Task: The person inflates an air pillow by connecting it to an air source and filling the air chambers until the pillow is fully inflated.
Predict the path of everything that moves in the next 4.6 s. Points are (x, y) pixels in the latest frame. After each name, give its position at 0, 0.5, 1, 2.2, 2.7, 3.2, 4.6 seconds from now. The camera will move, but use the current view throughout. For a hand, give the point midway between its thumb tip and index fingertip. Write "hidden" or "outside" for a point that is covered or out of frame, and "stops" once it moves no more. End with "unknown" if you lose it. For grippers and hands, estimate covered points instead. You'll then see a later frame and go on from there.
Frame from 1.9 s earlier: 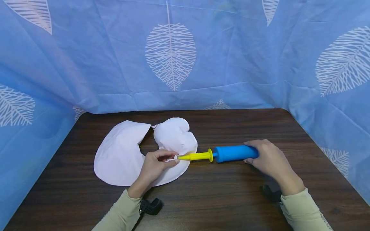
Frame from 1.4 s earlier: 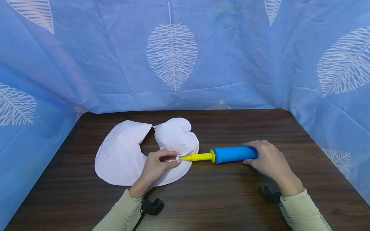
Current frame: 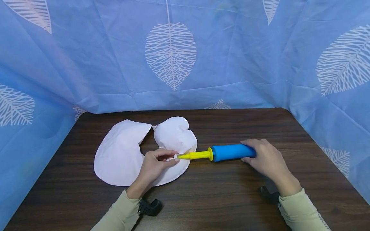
blue and yellow hand pump: (219, 153) (218, 153) (247, 153) (219, 153) (242, 152) (248, 152) (242, 152)
right hand: (246, 150) (247, 152) (276, 151) (246, 151) (271, 149) (276, 149) (271, 148)

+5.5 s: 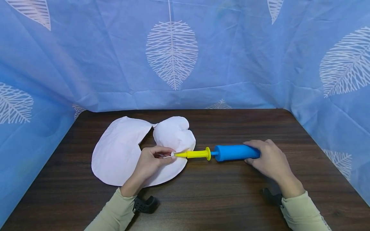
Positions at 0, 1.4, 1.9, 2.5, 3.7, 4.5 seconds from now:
blue and yellow hand pump: (222, 153) (248, 152) (224, 152) (216, 154) (242, 153) (218, 155)
right hand: (250, 151) (276, 149) (251, 150) (242, 152) (271, 151) (243, 153)

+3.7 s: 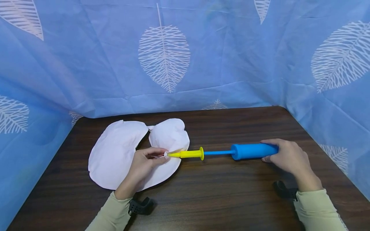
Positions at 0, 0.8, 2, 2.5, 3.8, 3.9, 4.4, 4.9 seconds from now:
blue and yellow hand pump: (239, 152) (214, 155) (245, 151) (233, 151) (241, 150) (244, 150) (244, 150) (239, 149)
right hand: (267, 149) (239, 152) (274, 147) (260, 147) (269, 147) (273, 147) (271, 146) (266, 147)

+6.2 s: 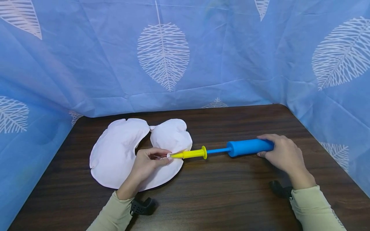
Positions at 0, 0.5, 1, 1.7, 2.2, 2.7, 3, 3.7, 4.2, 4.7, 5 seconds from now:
blue and yellow hand pump: (234, 149) (245, 148) (223, 150) (215, 153) (237, 149) (246, 148) (230, 150) (216, 154) (232, 152) (248, 150) (235, 151)
right hand: (262, 145) (274, 144) (252, 147) (243, 149) (265, 145) (275, 145) (257, 145) (241, 150) (260, 148) (277, 146) (262, 147)

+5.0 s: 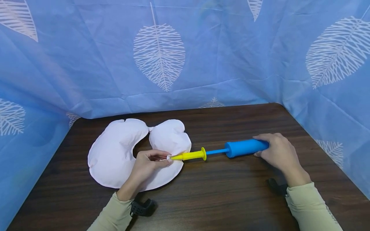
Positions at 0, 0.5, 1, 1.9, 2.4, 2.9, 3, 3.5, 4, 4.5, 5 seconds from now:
blue and yellow hand pump: (232, 150) (212, 153) (213, 152) (244, 148) (236, 148) (213, 152) (213, 152) (224, 150) (243, 148) (243, 148) (219, 151)
right hand: (259, 145) (237, 149) (240, 148) (272, 144) (263, 143) (238, 148) (237, 148) (251, 146) (271, 144) (270, 143) (246, 147)

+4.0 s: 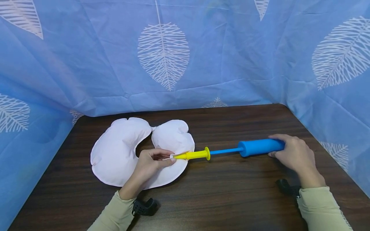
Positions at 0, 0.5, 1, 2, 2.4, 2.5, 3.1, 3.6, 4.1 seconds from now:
blue and yellow hand pump: (246, 149) (246, 149) (222, 151) (226, 150) (243, 148) (245, 148) (229, 149) (214, 152) (223, 150)
right hand: (275, 145) (273, 144) (250, 147) (254, 146) (270, 144) (273, 143) (256, 146) (239, 150) (251, 148)

